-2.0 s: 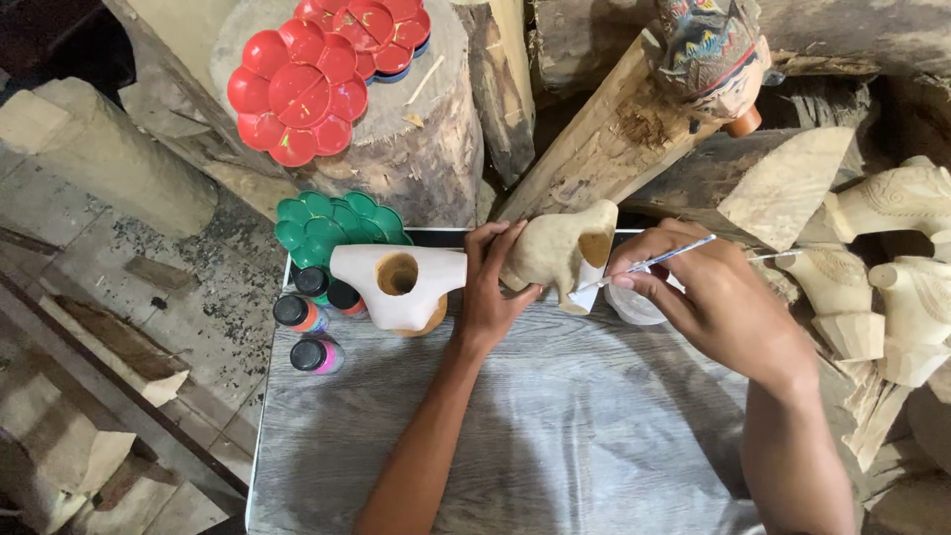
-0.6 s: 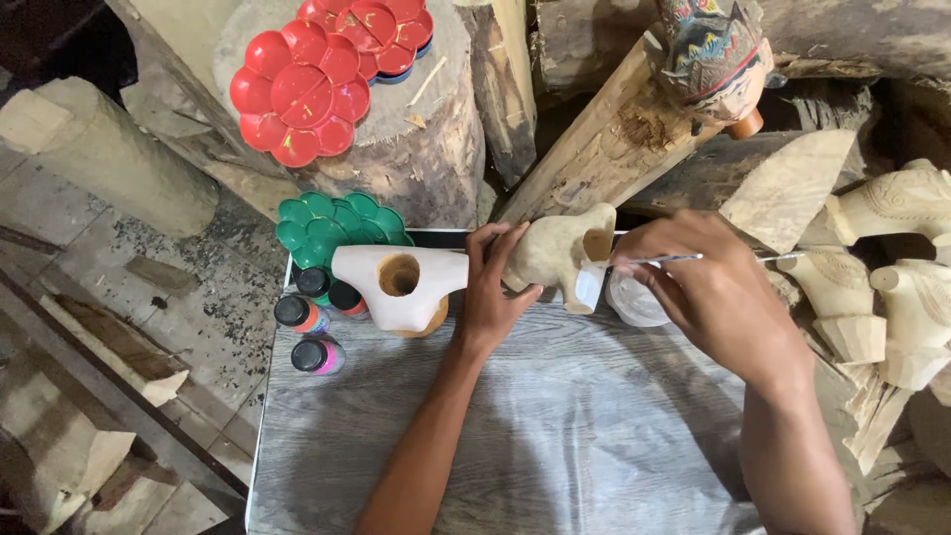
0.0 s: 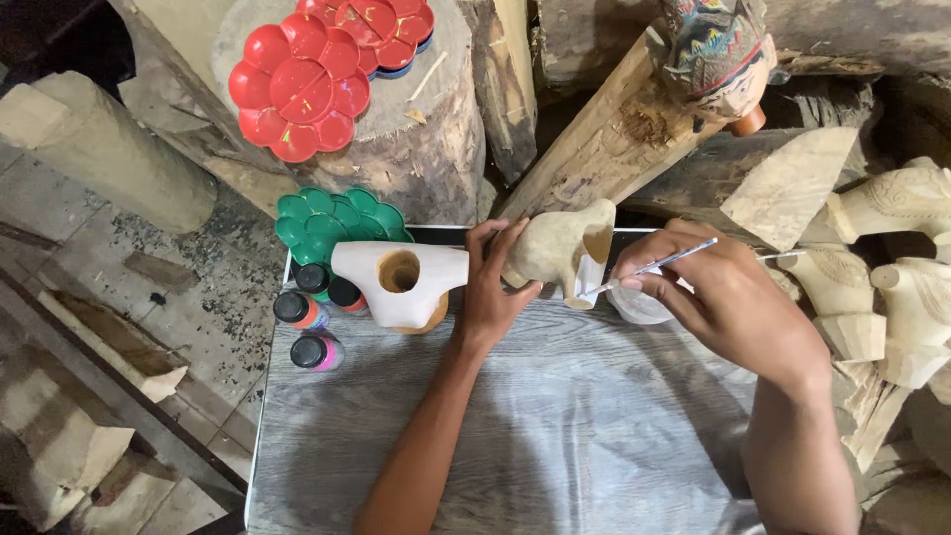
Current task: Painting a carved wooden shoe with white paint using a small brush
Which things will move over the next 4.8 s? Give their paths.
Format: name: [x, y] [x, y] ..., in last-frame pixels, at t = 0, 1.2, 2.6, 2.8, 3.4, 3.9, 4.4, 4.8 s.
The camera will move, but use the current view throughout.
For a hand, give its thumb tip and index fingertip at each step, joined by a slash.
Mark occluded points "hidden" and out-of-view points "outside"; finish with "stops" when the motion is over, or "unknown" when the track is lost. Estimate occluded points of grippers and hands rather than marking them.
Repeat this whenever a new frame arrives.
small thin paintbrush: [648, 267] [647, 243] [653, 255] [662, 235] [663, 240] [663, 247] [636, 256] [639, 259]
right hand: [634, 282]/[619, 276] [628, 255]/[618, 246] [640, 267]/[622, 265] [639, 244]/[631, 240] [640, 254]/[627, 245] [637, 259]/[628, 247] [611, 265]/[607, 260] [613, 272]/[610, 263]

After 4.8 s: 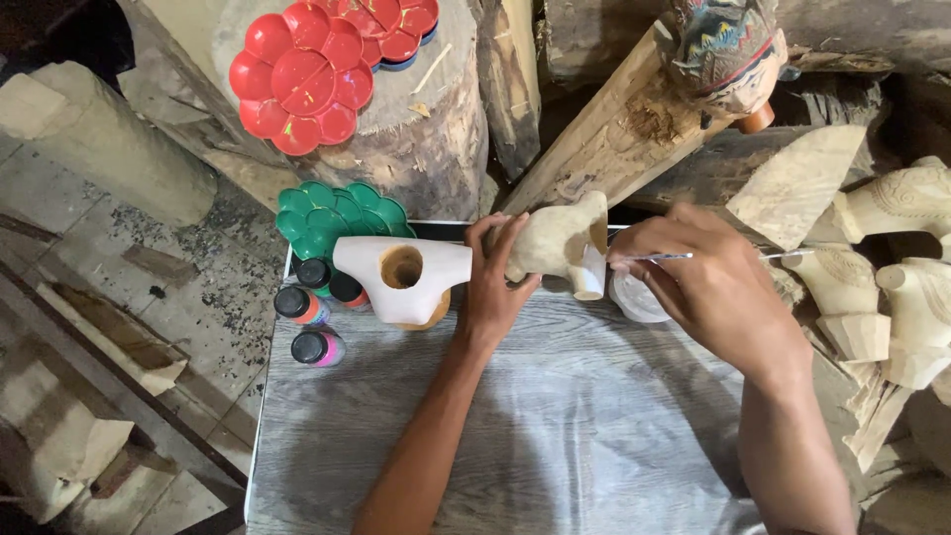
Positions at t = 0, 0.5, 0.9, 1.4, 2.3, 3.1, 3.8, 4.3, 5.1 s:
small thin paintbrush: [645, 257] [648, 264] [669, 250] [685, 245] [679, 240] [666, 257] [674, 254] [678, 245] [664, 263]
right hand: [619, 270]/[616, 261] [638, 278]/[622, 272] [650, 265]/[636, 261] [659, 259]/[647, 252] [655, 249]/[641, 239] [641, 270]/[627, 265] [647, 263]/[637, 261] [650, 258]/[641, 255] [636, 274]/[623, 276]

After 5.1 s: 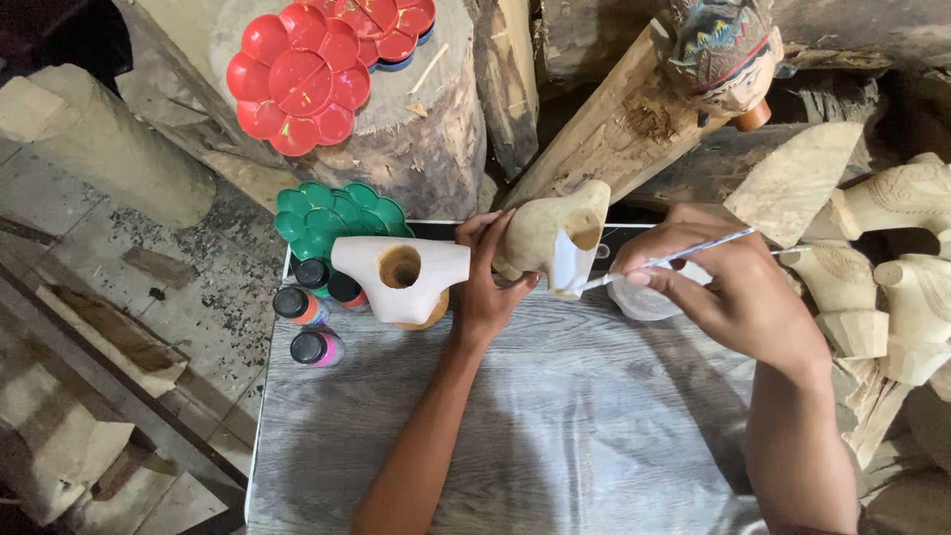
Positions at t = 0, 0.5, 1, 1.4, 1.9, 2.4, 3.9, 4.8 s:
small thin paintbrush: [661, 260] [667, 261] [659, 247] [654, 266] [642, 272] [645, 266] [651, 256] [669, 230]
right hand: [633, 272]/[621, 274] [636, 270]/[622, 272] [636, 256]/[629, 249] [639, 280]/[623, 274] [625, 286]/[611, 284] [623, 281]/[613, 278] [624, 271]/[613, 268] [636, 241]/[629, 234]

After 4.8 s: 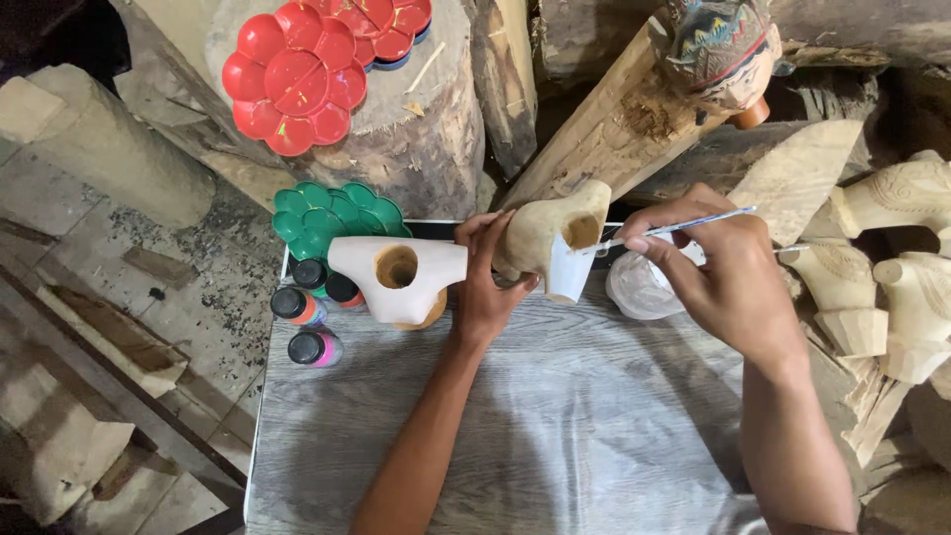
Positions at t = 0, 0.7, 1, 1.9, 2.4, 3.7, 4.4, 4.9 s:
partly painted carved wooden piece: [554, 239] [552, 237] [554, 238] [553, 237] [550, 235] [539, 227] [555, 243] [564, 256]
small thin paintbrush: [666, 229] [655, 247] [668, 230] [653, 241] [651, 246] [647, 256] [787, 210] [691, 256]
left hand: [539, 272]/[513, 216] [538, 272]/[510, 216] [539, 276]/[511, 215] [529, 271]/[512, 214] [528, 268]/[507, 214] [530, 258]/[497, 210] [546, 291]/[515, 224] [550, 297]/[536, 233]
right hand: [632, 240]/[626, 233] [623, 262]/[612, 260] [637, 242]/[628, 234] [624, 251]/[615, 242] [627, 258]/[613, 252] [624, 269]/[608, 269] [738, 226]/[743, 228] [664, 278]/[664, 268]

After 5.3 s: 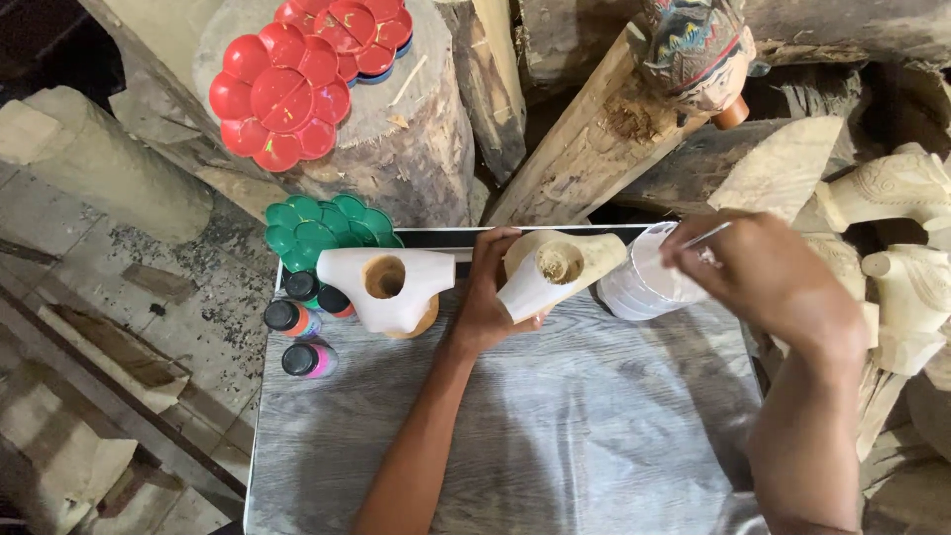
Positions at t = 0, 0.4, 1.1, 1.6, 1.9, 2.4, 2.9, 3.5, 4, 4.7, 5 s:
small thin paintbrush: [694, 241] [747, 226] [673, 255] [734, 218] [773, 211] [702, 210] [680, 210] [674, 208] [678, 202] [675, 199] [675, 213]
left hand: [550, 314]/[527, 239] [546, 314]/[521, 244] [549, 315]/[520, 247] [546, 318]/[520, 248] [546, 314]/[517, 248] [550, 306]/[512, 251] stops
right hand: [668, 255]/[666, 266] [701, 238]/[692, 241] [652, 275]/[653, 279] [703, 222]/[698, 237] [748, 199]/[720, 205] [654, 218]/[655, 218] [640, 219]/[637, 221] [637, 217]/[636, 217] [648, 207]/[644, 208] [642, 207]/[639, 207] [635, 225]/[633, 224]

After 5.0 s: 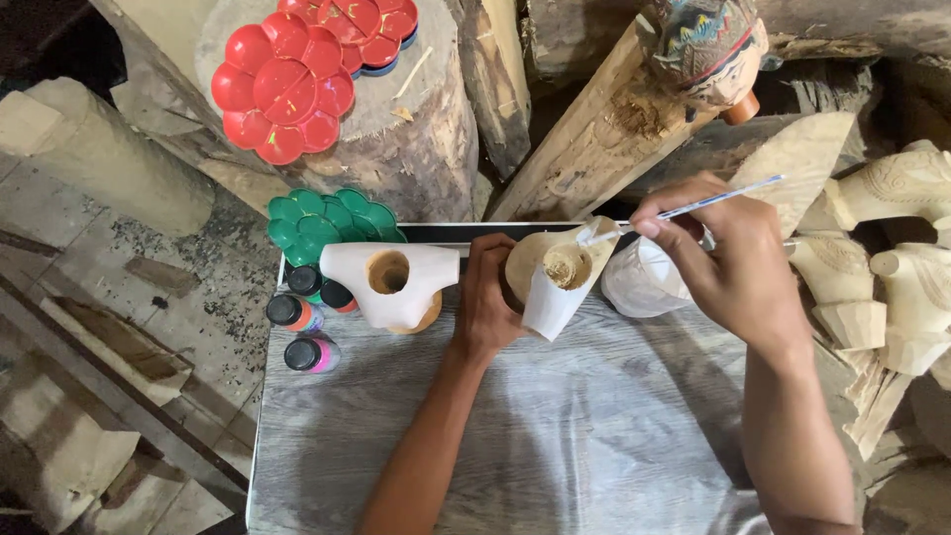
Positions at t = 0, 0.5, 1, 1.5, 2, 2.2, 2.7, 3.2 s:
small thin paintbrush: [684, 210] [689, 202] [683, 202] [691, 192] [693, 191] [686, 203] [692, 202] [685, 208]
left hand: [558, 307]/[513, 255] [556, 306]/[513, 257] [556, 305]/[514, 255] [555, 304]/[514, 258] [554, 303]/[512, 257] [551, 300]/[511, 256] [539, 283]/[505, 257] [539, 274]/[498, 249]
right hand: [643, 222]/[641, 221] [651, 214]/[643, 218] [646, 208]/[641, 210] [658, 199]/[652, 202] [658, 197]/[656, 200] [645, 214]/[639, 212] [651, 205]/[648, 207] [670, 218]/[670, 202]

